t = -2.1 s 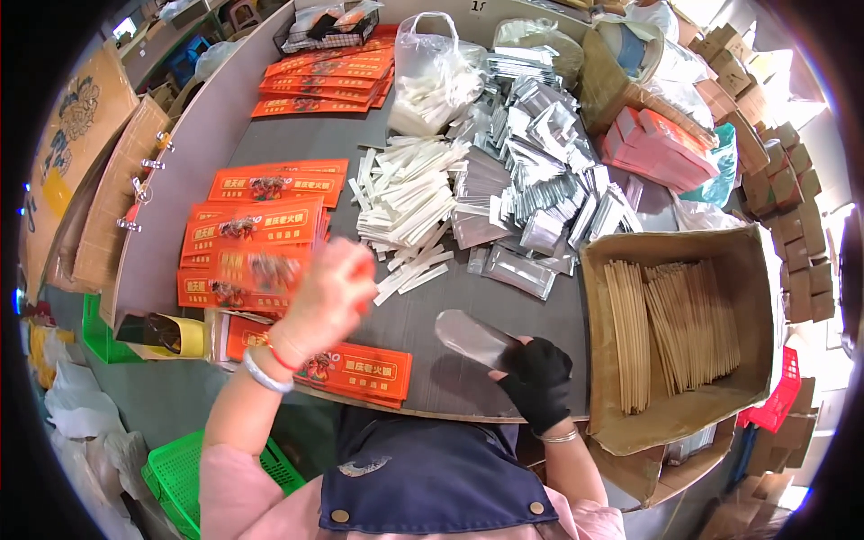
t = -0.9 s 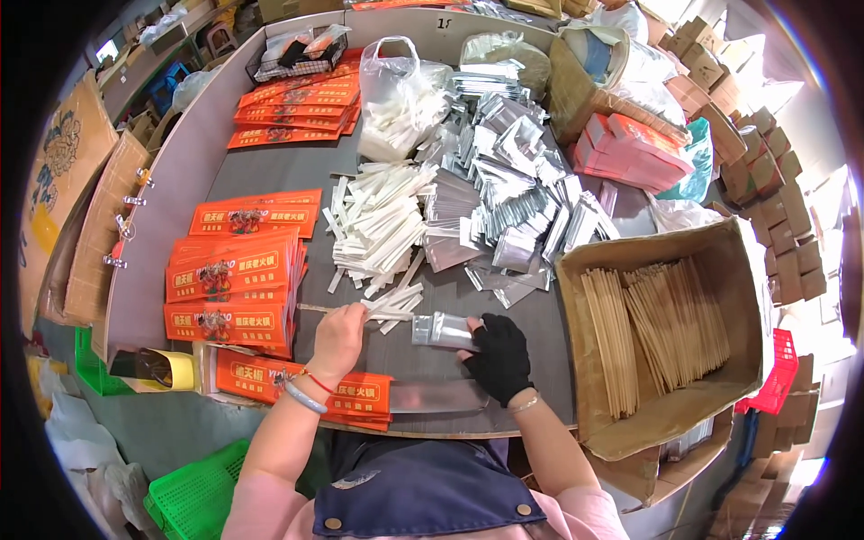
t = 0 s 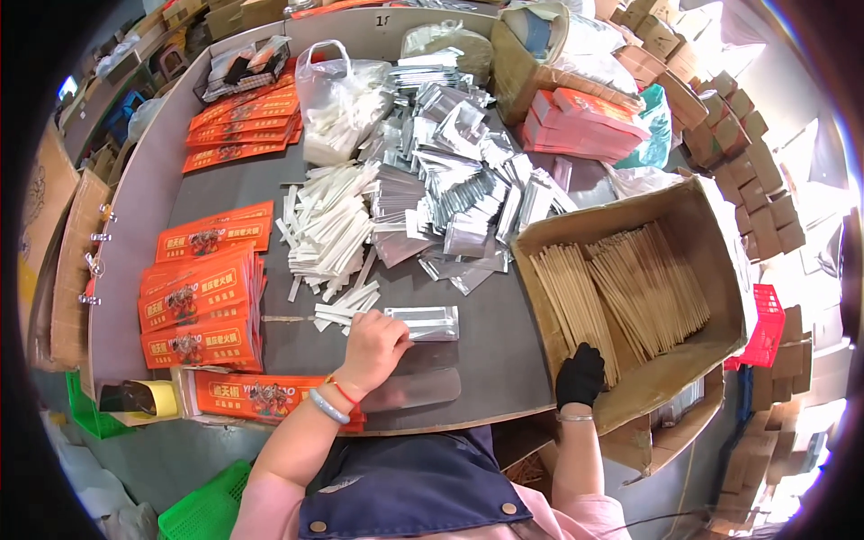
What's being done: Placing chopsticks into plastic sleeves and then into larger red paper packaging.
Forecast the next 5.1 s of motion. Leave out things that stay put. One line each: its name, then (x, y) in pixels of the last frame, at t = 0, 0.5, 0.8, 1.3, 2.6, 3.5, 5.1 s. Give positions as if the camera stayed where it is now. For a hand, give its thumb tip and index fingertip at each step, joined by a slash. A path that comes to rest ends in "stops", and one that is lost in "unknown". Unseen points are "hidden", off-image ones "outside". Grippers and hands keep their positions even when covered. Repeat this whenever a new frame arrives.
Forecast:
red paper sleeve: (274, 397) (273, 398) (286, 400) (291, 405) (198, 295) (198, 295) hidden
red paper sleeve: hidden hidden hidden hidden (272, 391) (272, 392) (189, 288)
pair of wooden chopsticks: hidden (529, 314) (412, 389) hidden hidden hidden hidden
silver plastic packet: (425, 354) (412, 391) (411, 396) hidden hidden hidden hidden
white wrapped toothpick: (421, 332) (405, 393) (412, 401) hidden hidden hidden hidden
white wrapped toothpick: hidden hidden hidden hidden (365, 313) (412, 377) hidden
left hand: (410, 351)/(403, 342) (371, 414)/(362, 378) (382, 419)/(374, 377) (375, 409)/(383, 392) (353, 321)/(350, 319) (397, 390)/(395, 365) (369, 395)/(327, 350)
right hand: (571, 361)/(579, 357) (562, 355)/(566, 345) (450, 394)/(447, 382) (416, 403)/(418, 371) (572, 353)/(581, 346) (518, 362)/(515, 349) (426, 418)/(429, 377)

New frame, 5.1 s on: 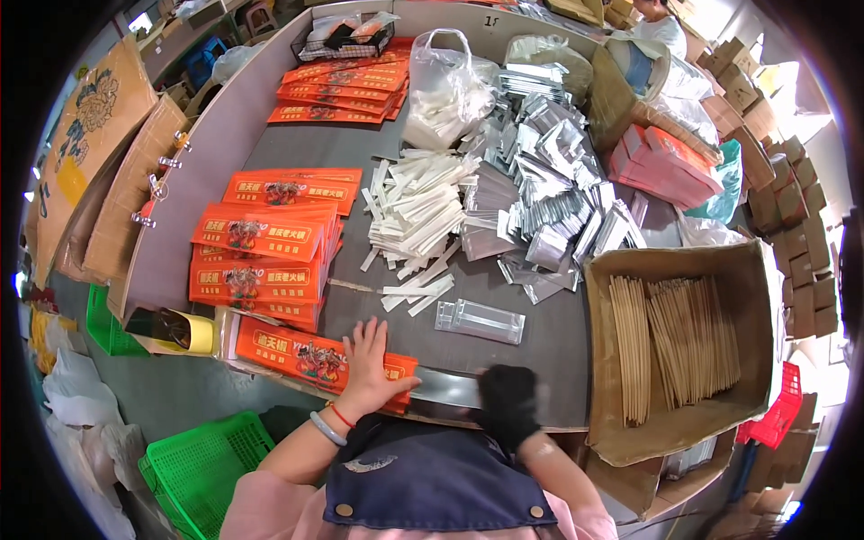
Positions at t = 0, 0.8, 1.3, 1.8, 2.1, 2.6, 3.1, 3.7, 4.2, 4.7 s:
flat metal guide blade: (456, 389) (462, 385) (462, 385) (462, 385) (462, 385) (462, 385) (462, 385) (462, 385) (462, 385) (490, 363)
red paper sleeve: (324, 360) (324, 360) (324, 360) (320, 360) (317, 363) (317, 363) (317, 363) (322, 362) (349, 365) (258, 265)
pair of wooden chopsticks: hidden hidden hidden (496, 385) (489, 380) (541, 334) (537, 318) (481, 393) hidden hidden
silver plastic packet: hidden (479, 322) (489, 346) (459, 384) (459, 384) (459, 384) (459, 384) (459, 384) hidden hidden
white wrapped toothpick: hidden (441, 291) (469, 338) (403, 411) (332, 419) hidden hidden hidden hidden hidden
white wrapped toothpick: hidden hidden hidden hidden hidden hidden (429, 306) (454, 382) hidden hidden
left hand: (414, 380)/(383, 327) (430, 304)/(428, 301) (464, 352)/(461, 340) (410, 398)/(414, 368) (395, 396)/(393, 384) (327, 417)/(322, 411) (419, 313)/(413, 308) (410, 398)/(414, 365) (434, 390)/(446, 354) (367, 320)/(359, 288)
right hand: (464, 414)/(477, 375) (616, 387)/(625, 383) (610, 388)/(619, 385) (555, 399)/(552, 389) (541, 404)/(539, 383) (555, 385)/(556, 370) (550, 374)/(550, 363) (535, 403)/(533, 390) (450, 398)/(458, 370) (503, 392)/(528, 360)

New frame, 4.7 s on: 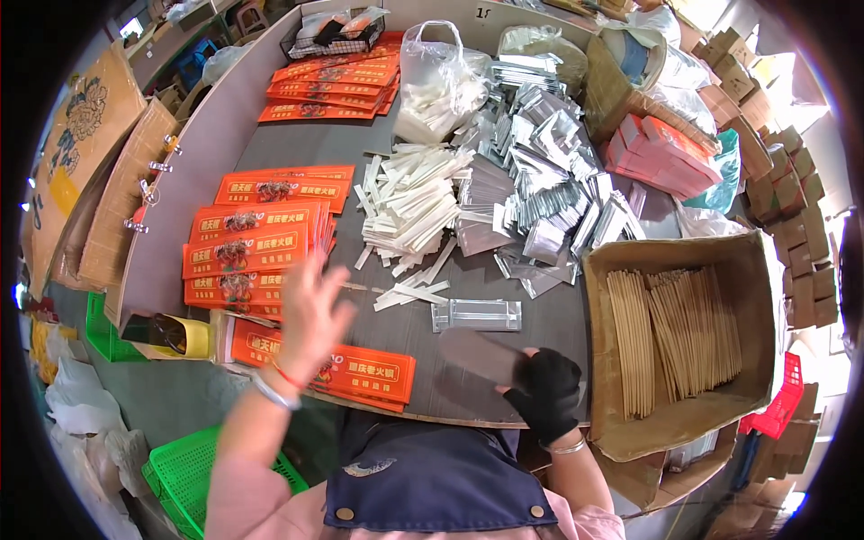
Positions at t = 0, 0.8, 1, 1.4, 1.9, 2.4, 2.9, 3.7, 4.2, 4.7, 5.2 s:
flat metal guide blade: (489, 359) (456, 382) (456, 382) (456, 382) (456, 382) (456, 382) (501, 370) (504, 354) (505, 361) (476, 378) (439, 385)
red paper sleeve: (321, 363) (321, 363) (321, 363) (321, 363) (319, 360) (341, 367) (341, 365) (262, 226) hidden hidden hidden
stack of red paper sleeves: (259, 243) (259, 243) (259, 243) (259, 243) (259, 243) (259, 243) (259, 243) (273, 223) (320, 110) stops
silver plastic packet: hidden hidden (475, 315) (482, 315) (453, 378) hidden hidden hidden hidden hidden hidden
white wrapped toothpick: hidden (425, 297) (424, 288) (480, 314) (449, 371) hidden hidden hidden hidden hidden hidden
left hand: (361, 319)/(351, 286) (410, 304)/(410, 285) (412, 293)/(410, 288) (467, 320)/(467, 303) (414, 395)/(415, 357) (431, 395)/(439, 351) (433, 390)/(452, 355) (307, 290)/(270, 215) (397, 290)/(395, 269) (413, 382)/(377, 332) (406, 374)/(379, 325)
right hand: (502, 389)/(527, 355) (559, 362)/(582, 347) (614, 372)/(628, 372) (610, 381)/(617, 378) (528, 397)/(525, 384) (450, 382)/(459, 367) (459, 382)/(478, 356) (499, 376)/(528, 347) (508, 387)/(529, 354) (490, 405)/(501, 365) (420, 404)/(428, 363)

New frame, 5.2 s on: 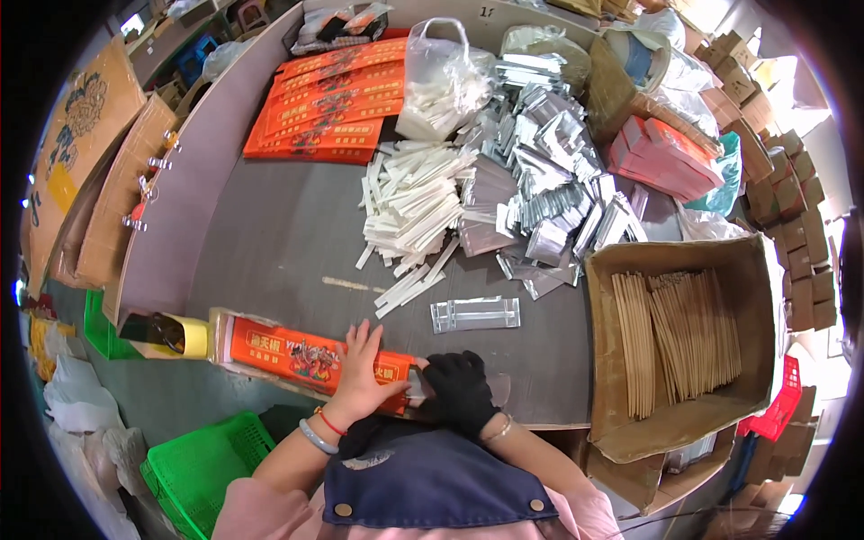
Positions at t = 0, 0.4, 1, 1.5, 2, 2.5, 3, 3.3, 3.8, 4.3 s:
flat metal guide blade: (439, 386) (456, 380) (456, 380) (456, 380) (456, 380) (482, 369) (429, 384) (458, 380) stops
red paper sleeve: (317, 359) (317, 359) (317, 359) (318, 361) (344, 368) (274, 232) (284, 199) stops
pair of wooden chopsticks: hidden hidden (602, 326) (492, 380) hidden hidden hidden hidden hidden hidden
silver plastic packet: hidden (472, 315) (484, 314) (457, 378) hidden hidden hidden hidden hidden hidden
silver plastic packet: hidden hidden hidden (465, 311) (465, 311) (465, 311) (465, 311) (465, 311) (469, 312) (453, 377)
white wrapped toothpick: hidden (407, 284) (476, 303) (451, 375) hidden hidden hidden hidden hidden hidden
white wrapped toothpick: hidden hidden hidden hidden hidden hidden hidden (423, 284) (460, 313) (449, 381)
left hand: (406, 375)/(379, 326) (403, 307)/(398, 303) (462, 325)/(464, 308) (413, 398)/(415, 361) (436, 389)/(444, 350) (377, 342)/(364, 300) (408, 382)/(375, 325) (413, 296)/(409, 286) (445, 322)/(447, 305) (425, 393)/(429, 360)
right hand: (420, 405)/(429, 364) (615, 379)/(629, 374) (607, 382)/(616, 378) (548, 399)/(544, 385) (457, 388)/(468, 366) (498, 399)/(519, 362) (432, 407)/(445, 368) (595, 363)/(613, 356) (608, 378)/(621, 371) (571, 383)/(572, 377)

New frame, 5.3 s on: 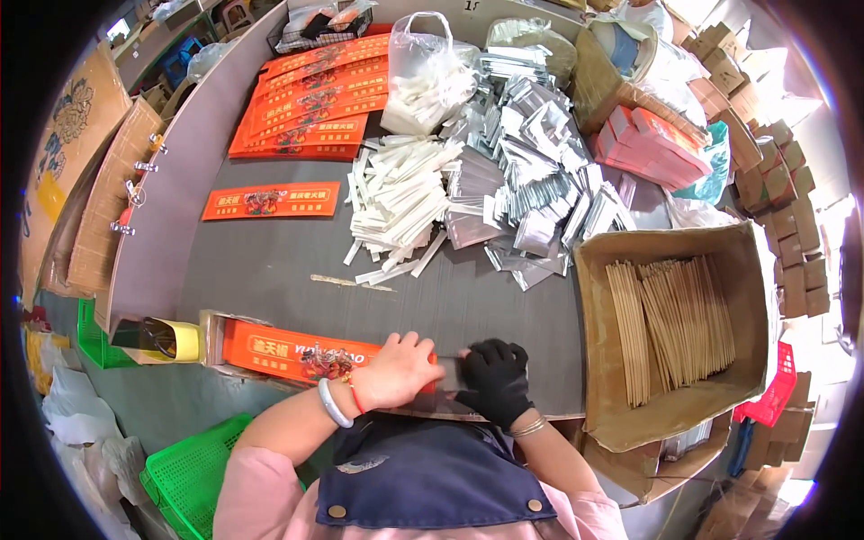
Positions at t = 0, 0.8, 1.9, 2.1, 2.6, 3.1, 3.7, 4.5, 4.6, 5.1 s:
red paper sleeve: (331, 362) (275, 212) stops
bunch of silver packets: hidden (548, 235) (536, 224) (530, 225) (461, 314) (475, 297) (500, 267) stops
silver plastic packet: hidden hidden hidden hidden hidden hidden (470, 329) (476, 320) (471, 317) (439, 378)
white wrapped toothpick: hidden hidden (394, 296) (394, 304) (392, 321) hidden hidden hidden (481, 336) hidden
left hand: (419, 377)/(439, 364) (407, 377)/(373, 324) (373, 304)/(370, 303) (371, 312)/(370, 312) (369, 331)/(367, 329) (445, 326)/(445, 320) (445, 334)/(451, 327) (453, 323)/(457, 313) (456, 344)/(459, 334) (404, 398)/(408, 358)
right hand: (453, 392)/(470, 348) (439, 402)/(450, 363) (512, 234)/(519, 202) (526, 233)/(520, 209) (493, 265)/(482, 214) (491, 323)/(503, 287) (527, 301)/(537, 285) (610, 365)/(620, 360) (607, 371)/(618, 367) (503, 389)/(507, 382)

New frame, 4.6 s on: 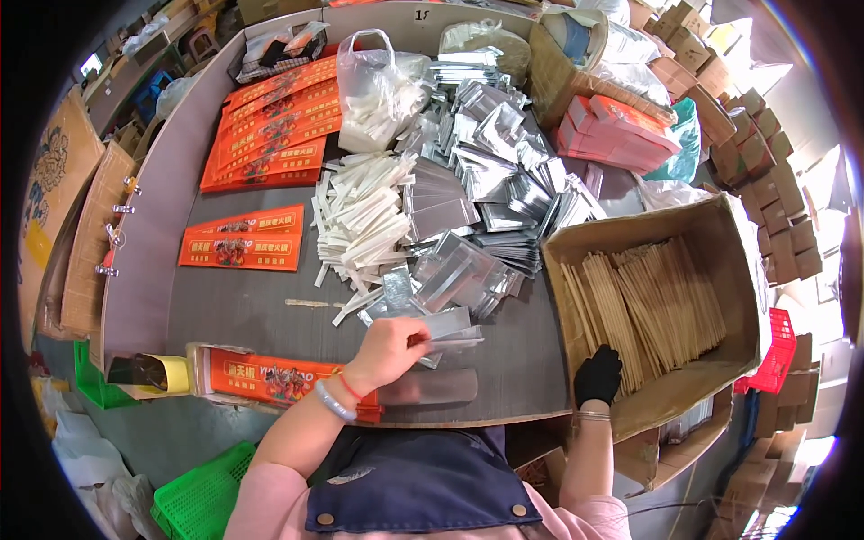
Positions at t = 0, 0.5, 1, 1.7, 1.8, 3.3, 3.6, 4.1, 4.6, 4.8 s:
flat metal guide blade: (429, 389) (429, 389) (427, 381) (423, 392) (416, 392) (431, 380) (431, 380) (428, 368) (442, 387) (414, 390)
red paper sleeve: (288, 382) (293, 386) (309, 382) (228, 270) stops
red paper sleeve: hidden hidden hidden (293, 382) (293, 382) (289, 382) (308, 383) (280, 357) (231, 248) (231, 248)
silver plastic packet: (440, 325) (417, 389) hidden hidden hidden hidden hidden hidden hidden hidden
left hand: (428, 354)/(429, 344) (386, 412)/(383, 373) (406, 386)/(413, 369) (389, 390)/(346, 342) (388, 390)/(346, 342) (392, 402)/(387, 369) (400, 404)/(399, 363) (365, 368)/(373, 361) (390, 390)/(347, 341) (387, 389)/(348, 341)
right hand: (592, 361)/(602, 355) (484, 393)/(487, 385) (423, 394)/(434, 358) (444, 409)/(454, 370) (429, 411)/(438, 372) (504, 388)/(497, 372) (477, 376)/(476, 363) (456, 395)/(468, 355) (469, 409)/(477, 369) (418, 414)/(427, 375)

